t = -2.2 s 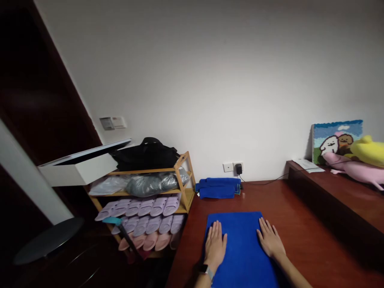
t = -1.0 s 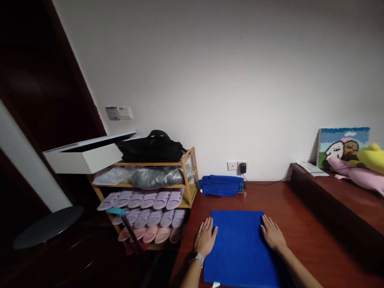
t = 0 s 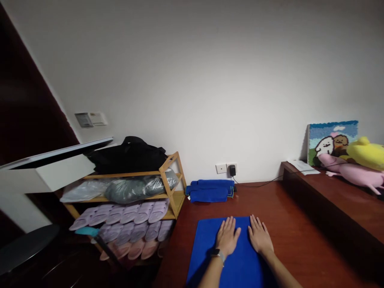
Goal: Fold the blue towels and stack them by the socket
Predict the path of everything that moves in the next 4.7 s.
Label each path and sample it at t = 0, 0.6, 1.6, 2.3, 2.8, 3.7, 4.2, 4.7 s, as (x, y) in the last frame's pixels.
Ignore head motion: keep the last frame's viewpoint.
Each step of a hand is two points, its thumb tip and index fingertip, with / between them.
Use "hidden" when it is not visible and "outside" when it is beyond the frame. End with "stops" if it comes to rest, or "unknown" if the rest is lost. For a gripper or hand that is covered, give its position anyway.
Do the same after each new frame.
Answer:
blue towel: (227, 256) (227, 256) (246, 259) (274, 238) (272, 204) (271, 201) stops
blue towel: (209, 190) (209, 190) (209, 190) (209, 190) (209, 190) (210, 193) (208, 213) (236, 258)
left hand: (237, 228)/(234, 218) (196, 234)/(195, 226) (194, 234)/(196, 225) (194, 234)/(196, 225) (193, 235)/(195, 225) (193, 239)/(195, 227) (190, 236)/(192, 225) outside/(217, 278)
right hand: (250, 227)/(251, 217) (250, 229)/(252, 218) (236, 278)/(236, 257) (268, 260)/(267, 242) (268, 218)/(268, 208) (219, 208)/(219, 200) (216, 252)/(214, 237) outside/(288, 276)

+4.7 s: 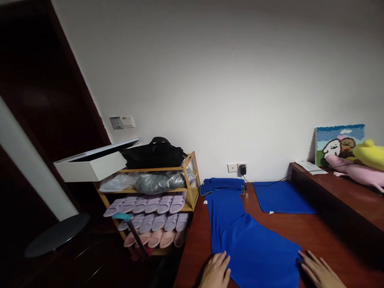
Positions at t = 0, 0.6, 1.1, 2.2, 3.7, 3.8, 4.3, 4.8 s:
blue towel: (249, 244) (254, 249) (259, 255) (254, 243) stops
left hand: (230, 273)/(234, 259) (213, 230)/(214, 223) (209, 238)/(211, 234) (210, 223)/(208, 214) (204, 225)/(201, 216) stops
right hand: (308, 275)/(297, 263) (292, 284)/(283, 267) (302, 252)/(298, 240) (294, 225)/(294, 216) (304, 225)/(304, 219) (298, 222)/(298, 218) (245, 224)/(245, 215) (303, 225)/(302, 218)

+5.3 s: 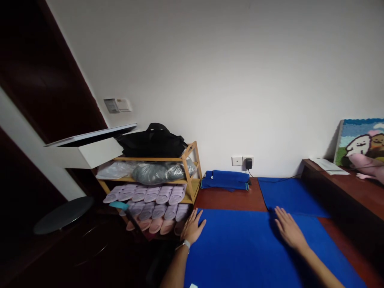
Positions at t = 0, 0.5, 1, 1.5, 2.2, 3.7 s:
right hand: (275, 220)/(273, 210) (244, 223)/(245, 211) (310, 226)/(311, 218) (244, 221)/(244, 208) (310, 231)/(310, 222) (333, 274)/(320, 256)

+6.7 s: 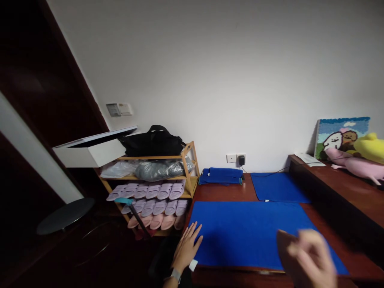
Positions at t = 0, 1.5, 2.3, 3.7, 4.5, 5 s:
left hand: (200, 236)/(201, 224) (206, 209)/(204, 201) (205, 208)/(205, 201) (206, 208)/(205, 201) (204, 213)/(205, 206) (205, 230)/(206, 218)
right hand: (266, 239)/(264, 234) (293, 210)/(293, 205) (245, 211)/(246, 202) (260, 213)/(260, 204) (249, 211)/(250, 202) (248, 231)/(250, 219)

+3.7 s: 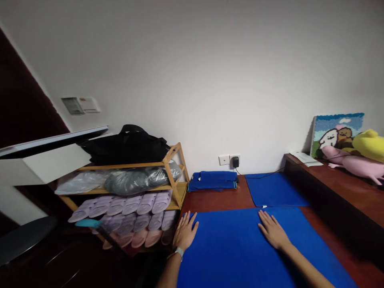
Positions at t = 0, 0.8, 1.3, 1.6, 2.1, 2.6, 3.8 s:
left hand: (197, 222)/(196, 212) (195, 230)/(197, 220) (197, 252)/(197, 236) (196, 253)/(197, 236) (190, 254)/(189, 238) (195, 224)/(192, 215) (193, 224)/(191, 214)
right hand: (259, 224)/(258, 212) (248, 225)/(248, 212) (247, 248)/(248, 231) (305, 251)/(302, 238) (276, 245)/(275, 230) (224, 226)/(226, 214) (250, 221)/(249, 210)

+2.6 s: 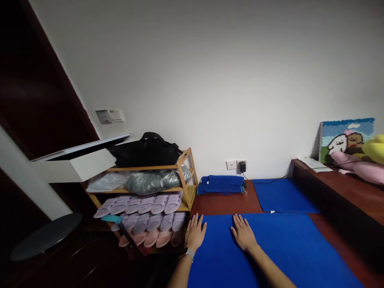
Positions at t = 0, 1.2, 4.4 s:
blue towel: (258, 252) (258, 252) (239, 256)
left hand: (204, 224)/(202, 216) (203, 225)/(200, 215) (243, 272)/(239, 272)
right hand: (232, 227)/(234, 216) (258, 224)/(256, 213) (239, 198)/(233, 198)

